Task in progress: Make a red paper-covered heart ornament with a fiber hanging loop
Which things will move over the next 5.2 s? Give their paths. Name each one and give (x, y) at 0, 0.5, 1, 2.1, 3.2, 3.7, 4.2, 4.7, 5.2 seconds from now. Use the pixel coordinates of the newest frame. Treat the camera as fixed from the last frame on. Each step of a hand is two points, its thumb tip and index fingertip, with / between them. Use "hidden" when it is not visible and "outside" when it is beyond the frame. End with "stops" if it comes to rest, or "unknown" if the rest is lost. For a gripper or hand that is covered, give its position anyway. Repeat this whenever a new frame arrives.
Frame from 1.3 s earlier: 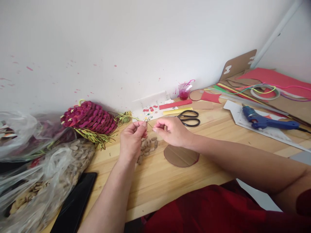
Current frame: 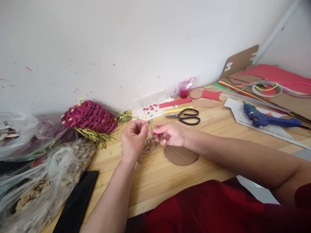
yellow-green fiber string: (150, 126) (155, 128) (160, 131) (158, 132) (159, 132) (153, 123) stops
left hand: (148, 124)/(147, 123) (150, 131)/(153, 131) (156, 131)/(156, 131) (153, 134)/(156, 135) (153, 134)/(156, 134) (153, 125)/(152, 125) stops
right hand: (151, 132)/(155, 131) (159, 128)/(159, 132) (156, 126)/(159, 125) (162, 126)/(162, 131) (158, 127)/(160, 128) (155, 130)/(159, 128) (155, 130)/(158, 129) (154, 130)/(157, 129) (154, 125)/(154, 121)

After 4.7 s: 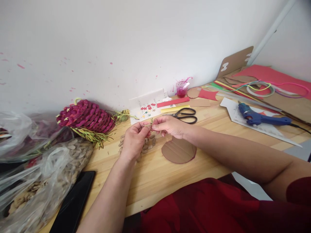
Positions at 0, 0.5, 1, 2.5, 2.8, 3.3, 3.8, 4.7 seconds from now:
yellow-green fiber string: (152, 122) (151, 122) (150, 122) (151, 125) (151, 125) (152, 127) (153, 128) (154, 130)
right hand: (152, 129)/(155, 129) (152, 124)/(151, 120) (158, 106)/(162, 102) (152, 129)/(147, 122) (154, 125)/(153, 126) (156, 126)/(153, 127) (156, 127)/(154, 128) (156, 129)/(156, 130)

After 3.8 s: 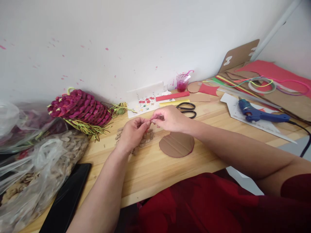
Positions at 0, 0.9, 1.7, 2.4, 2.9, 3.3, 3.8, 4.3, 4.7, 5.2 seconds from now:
left hand: (152, 122)/(150, 125) (152, 121)/(150, 123) (152, 122)/(152, 118) (149, 121)/(149, 120) (149, 120)/(148, 119) (150, 118)/(148, 118) (149, 118)/(148, 117) (151, 119)/(151, 116) stops
right hand: (154, 120)/(152, 122) (154, 123)/(154, 123) (153, 121)/(156, 121) (150, 121)/(153, 122) (150, 120)/(149, 119) (151, 121)/(150, 116) (152, 114)/(149, 110) (150, 115)/(155, 115) (152, 105)/(154, 111) (150, 116)/(156, 115)

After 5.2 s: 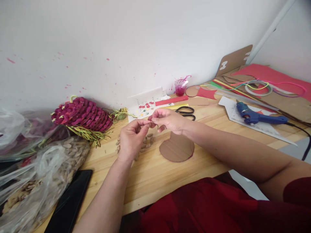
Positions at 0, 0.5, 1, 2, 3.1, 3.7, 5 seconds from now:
yellow-green fiber string: (150, 122) (153, 119) (154, 127) (154, 126) (150, 123) (149, 119) (154, 116)
left hand: (151, 124)/(151, 122) (151, 124)/(150, 124) (152, 124)/(148, 127) (152, 123)/(149, 127) (150, 122)/(147, 121) (149, 123)/(147, 123) (155, 125)/(156, 133)
right hand: (150, 122)/(155, 120) (158, 101)/(164, 103) (150, 114)/(157, 114) (153, 113)/(157, 113) (149, 122)/(152, 125) (158, 100)/(161, 106) (164, 88)/(166, 94)

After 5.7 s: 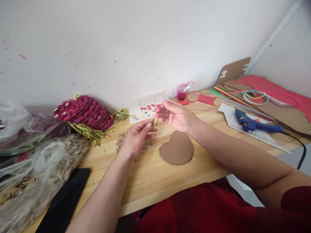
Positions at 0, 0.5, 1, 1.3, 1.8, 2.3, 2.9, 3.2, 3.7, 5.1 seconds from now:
yellow-green fiber string: (155, 124) (149, 124) (143, 127) (144, 125) (144, 128) (146, 126) (146, 126) (145, 128) (143, 130) (143, 136)
black scissors: (188, 115) (188, 115) (188, 115) (188, 115) (179, 119) (174, 118) (162, 126) (161, 128) (161, 129) (164, 128)
left hand: (154, 124)/(155, 121) (152, 123)/(153, 130) (145, 122)/(148, 121) (144, 121)/(148, 121) (147, 120)/(150, 122) (148, 121)/(151, 123) (147, 123)/(150, 126) (149, 126)/(151, 129) (147, 127)/(148, 130) (148, 129)/(149, 133)
right hand: (162, 99)/(164, 106) (150, 142)/(153, 143) (149, 155)/(155, 154) (149, 155)/(157, 151) (183, 121)/(184, 121) (181, 122)/(183, 119) (161, 136)/(169, 127) (162, 134)/(169, 129) stops

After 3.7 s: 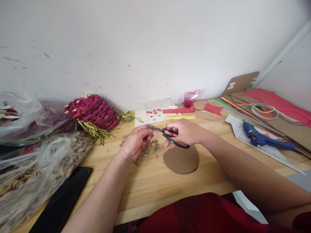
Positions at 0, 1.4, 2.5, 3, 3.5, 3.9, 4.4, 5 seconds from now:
yellow-green fiber string: (150, 134) (150, 140) (149, 131) (143, 127) (154, 137) (168, 141) (179, 164) (184, 187)
black scissors: (170, 135) (172, 134) (182, 121) (183, 123) (193, 122) stops
left hand: (154, 131)/(155, 134) (155, 134)/(155, 138) (153, 126)/(154, 131) (141, 115)/(153, 123) (146, 118)/(158, 125) (169, 143)/(169, 145) (180, 175)/(180, 170) (184, 180)/(185, 174)
right hand: (168, 140)/(176, 136) (169, 139)/(176, 134) (176, 127)/(188, 126) (184, 127)/(188, 124) (162, 135)/(166, 135) (171, 139)/(176, 138) (178, 163)/(182, 155) (191, 133)/(192, 131)

